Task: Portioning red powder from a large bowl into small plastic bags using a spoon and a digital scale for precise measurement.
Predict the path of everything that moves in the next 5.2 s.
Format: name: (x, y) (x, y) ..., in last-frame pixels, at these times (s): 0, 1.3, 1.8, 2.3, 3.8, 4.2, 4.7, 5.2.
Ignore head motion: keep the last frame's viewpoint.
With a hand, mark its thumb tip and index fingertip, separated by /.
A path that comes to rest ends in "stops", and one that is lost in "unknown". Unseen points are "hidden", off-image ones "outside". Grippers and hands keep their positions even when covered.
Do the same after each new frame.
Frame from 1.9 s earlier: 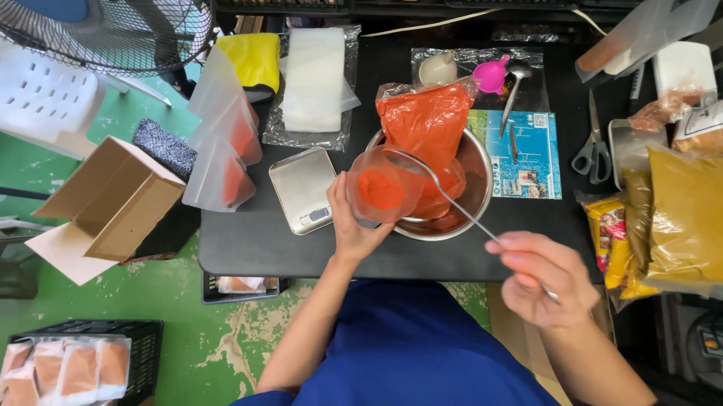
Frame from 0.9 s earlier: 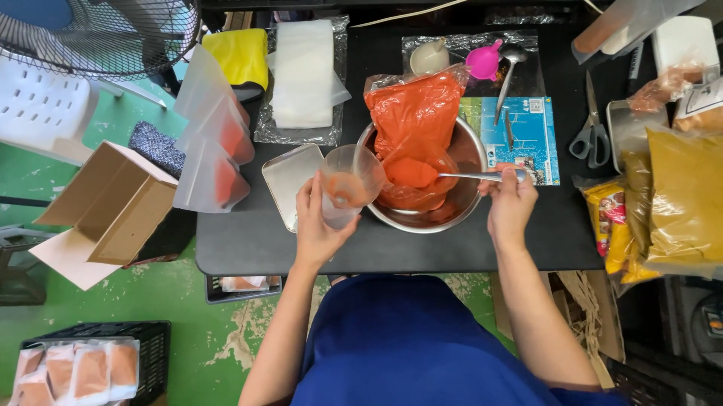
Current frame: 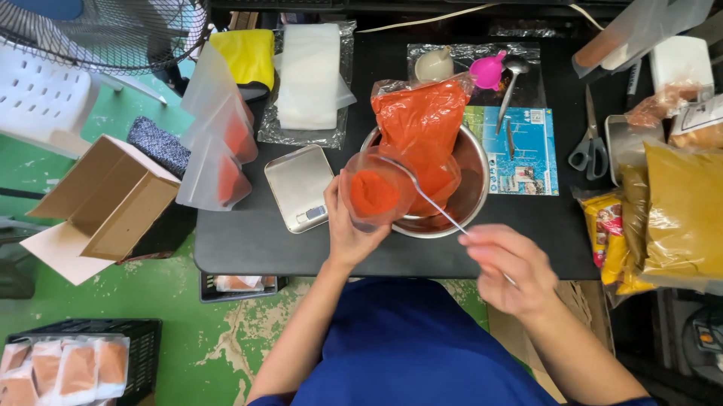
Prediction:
long metal spoon: (443, 212) (483, 176) (424, 182) (406, 214) (495, 167) (403, 182) (444, 187) (464, 184)
clear plastic funnel: (378, 188) (362, 178) (377, 174) (363, 176) (363, 171) (343, 155) (292, 157) (288, 156)
small frosted stand-up pouch: (364, 223) (344, 212) (361, 212) (352, 221) (357, 218) (336, 206) (297, 205) (303, 197)
left hand: (391, 218)/(342, 169) (363, 215)/(327, 170) (376, 214)/(339, 163) (373, 210)/(328, 167) (369, 213)/(334, 170) (357, 194)/(311, 152) (332, 192)/(248, 163) (311, 212)/(230, 190)
right hand: (481, 258)/(471, 249) (539, 173)/(528, 172) (479, 183)/(459, 187) (440, 257)/(428, 246) (562, 169)/(553, 163) (442, 221)/(433, 214) (462, 174)/(456, 175) (516, 184)/(509, 179)

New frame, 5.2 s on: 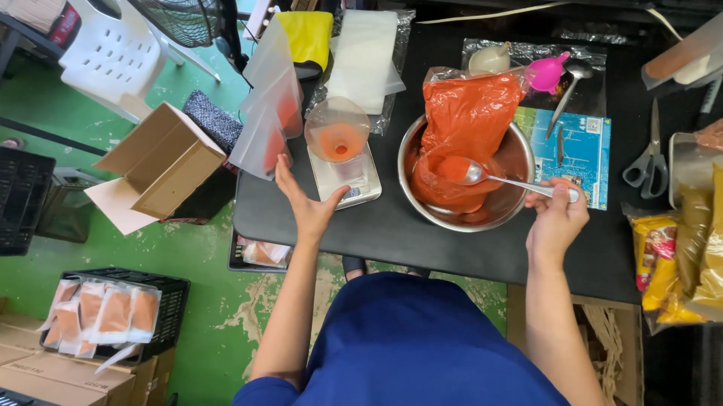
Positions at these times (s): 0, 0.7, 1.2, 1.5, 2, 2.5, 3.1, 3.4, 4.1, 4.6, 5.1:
long metal spoon: (506, 180) (513, 134) (374, 136) (415, 131) (472, 179) (503, 179) (504, 189) (548, 172) (463, 163) (408, 158) (458, 163)
clear plastic funnel: (337, 130) (339, 117) (339, 115) (340, 118) (340, 120) (354, 111) (422, 129) stops
small frosted stand-up pouch: (349, 168) (349, 168) (349, 168) (349, 168) (349, 168) (349, 168) (349, 168) (344, 150) (377, 162) (385, 156) (387, 153)
left hand: (350, 187)/(278, 154) (358, 146)/(290, 84) (358, 145)/(288, 74) (360, 147)/(290, 77) (357, 154)/(284, 79) (375, 152)/(283, 77) (418, 156)/(392, 118) (329, 151)/(324, 147) (371, 149)/(374, 149) (373, 150)/(377, 151) (379, 144)/(382, 144)
right hand: (563, 187)/(555, 181) (582, 133)/(574, 138) (405, 159)/(395, 150) (469, 176)/(448, 162) (504, 175)/(498, 173) (539, 189)/(528, 185) (520, 203)/(511, 199) (602, 182)/(595, 174) (388, 142)/(392, 143) (420, 149)/(420, 153) (516, 157)/(506, 152)

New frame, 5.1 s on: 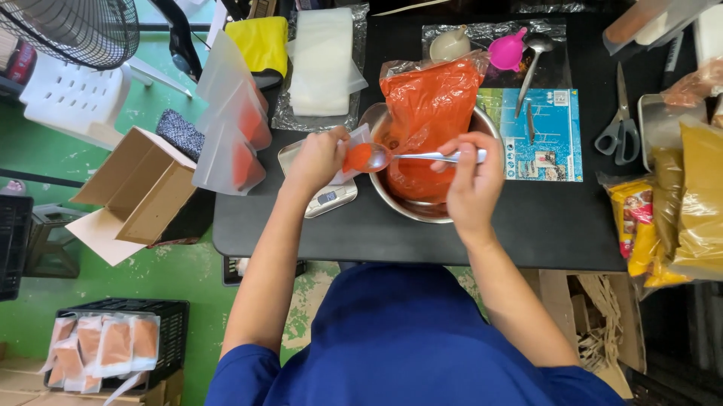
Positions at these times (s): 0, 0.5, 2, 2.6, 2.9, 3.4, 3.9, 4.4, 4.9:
long metal spoon: (416, 157) (483, 168) (352, 159) (334, 158) (358, 158) (492, 173) (464, 174) (455, 172) (465, 174)
small frosted stand-up pouch: (351, 153) (310, 153) (328, 156) (315, 158) (326, 154) (302, 146) (302, 146) (302, 146) (306, 164)
left hand: (342, 145)/(346, 144) (288, 135)/(286, 135) (313, 155)/(315, 154) (307, 156)/(309, 157) (312, 153)/(314, 151) (284, 132)/(277, 131) (278, 127)/(273, 128) (301, 191)/(281, 169) (307, 166)/(311, 159)
right hand: (471, 144)/(461, 140) (522, 172)/(511, 166) (362, 148)/(369, 151) (319, 149)/(326, 153) (376, 150)/(374, 155) (547, 180)/(539, 173) (495, 182)/(478, 181) (473, 174)/(484, 148) (299, 160)/(306, 159)

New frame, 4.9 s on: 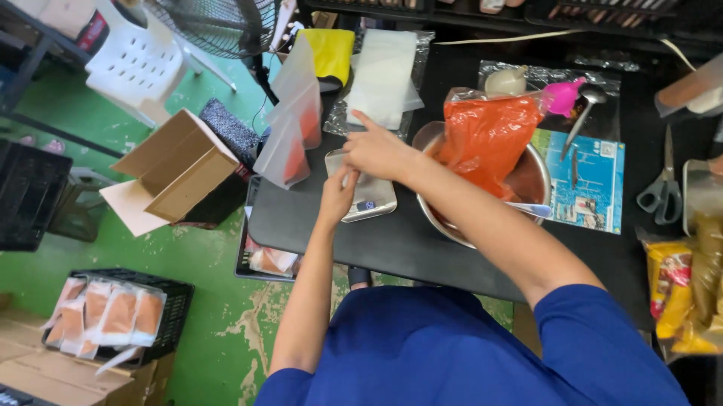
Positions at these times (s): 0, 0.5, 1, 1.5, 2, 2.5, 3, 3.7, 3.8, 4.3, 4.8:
small frosted stand-up pouch: (356, 169) (385, 192) (371, 199) (278, 194) (285, 190) stops
small frosted stand-up pouch: hidden hidden hidden hidden hidden (387, 71) (448, 99) (448, 121) (446, 138) (474, 158) (466, 167)
left hand: (357, 171)/(360, 165) (376, 170)/(380, 188) (347, 173)/(358, 183) (255, 196)/(264, 194) (364, 121)/(357, 135) (389, 100)/(392, 101) (451, 141)/(453, 146) (452, 141)/(444, 142) (470, 135)/(454, 136) (401, 151)/(403, 149) (393, 146)/(393, 131)
right hand: (352, 164)/(358, 165) (359, 160)/(376, 162) (388, 184)/(392, 191) (403, 223)/(403, 225) (455, 225)/(463, 244) (479, 209)/(475, 215) (447, 141)/(439, 150) (445, 150)/(451, 155) (457, 149)/(455, 149) (508, 191)/(518, 149) (495, 201)/(505, 161)

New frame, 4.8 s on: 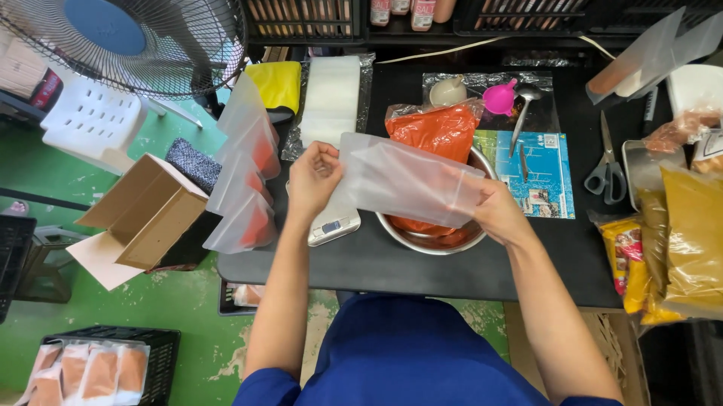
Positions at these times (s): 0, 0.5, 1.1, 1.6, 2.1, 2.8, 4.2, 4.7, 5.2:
long metal spoon: (464, 206) (464, 206) (464, 206) (464, 206) (457, 206) (449, 206) (496, 193) (424, 227) (487, 209)
clear plastic funnel: (377, 158) (377, 158) (380, 162) (387, 154) (359, 191) (362, 196) (382, 203) (380, 201) (364, 193)
small frosted stand-up pouch: (409, 180) (395, 185) (339, 232) (348, 209) (349, 230) (349, 234) (333, 242) (369, 237) (359, 231)
left hand: (340, 169)/(336, 156) (324, 176)/(330, 181) (363, 238)/(348, 199) (368, 226)/(333, 178) (370, 229)/(340, 184) (369, 236)/(337, 189) (372, 247)/(350, 199) (395, 230)/(351, 192) (379, 227)/(336, 197)
right hand: (439, 209)/(443, 170) (426, 212)/(428, 176) (380, 201)/(377, 180) (403, 191)/(401, 189) (471, 213)/(486, 194) (471, 196)/(462, 201) (560, 190)/(541, 189) (452, 264)/(444, 252) (554, 248)/(531, 238)

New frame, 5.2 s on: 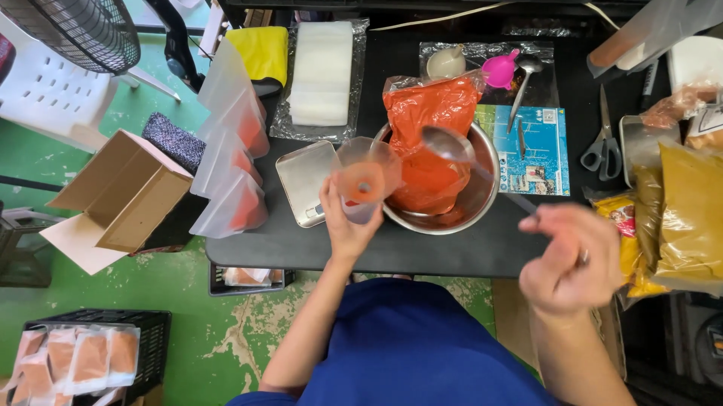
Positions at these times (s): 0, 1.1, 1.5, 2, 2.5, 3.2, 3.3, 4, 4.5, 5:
long metal spoon: (503, 188) (481, 173) (506, 160) (467, 213) (442, 181) (478, 176) (483, 174) (454, 187) (441, 212) (501, 161)
clear plastic funnel: (366, 171) (370, 176) (391, 179) (396, 183) (366, 177) (370, 181) (373, 183) (402, 173) (389, 176) (344, 158)
small frosted stand-up pouch: (358, 211) (344, 214) (347, 219) (380, 221) (359, 218) (349, 220) (350, 221) (381, 211) (374, 216) (347, 201)
left hand: (379, 205)/(334, 175) (368, 217)/(338, 171) (379, 223)/(357, 174) (404, 215)/(362, 174) (380, 213)/(333, 176) (372, 221)/(339, 179) (372, 224)/(342, 181) (402, 210)/(369, 162) (398, 206)/(353, 166) (368, 196)/(322, 165)
right hand: (573, 229)/(547, 219) (538, 169)/(522, 169) (572, 151)/(554, 152) (514, 292)/(502, 266) (450, 180)/(446, 181) (534, 174)/(518, 173) (542, 171)/(525, 171) (495, 214)/(478, 208) (483, 247)/(462, 232) (558, 168)/(534, 164)

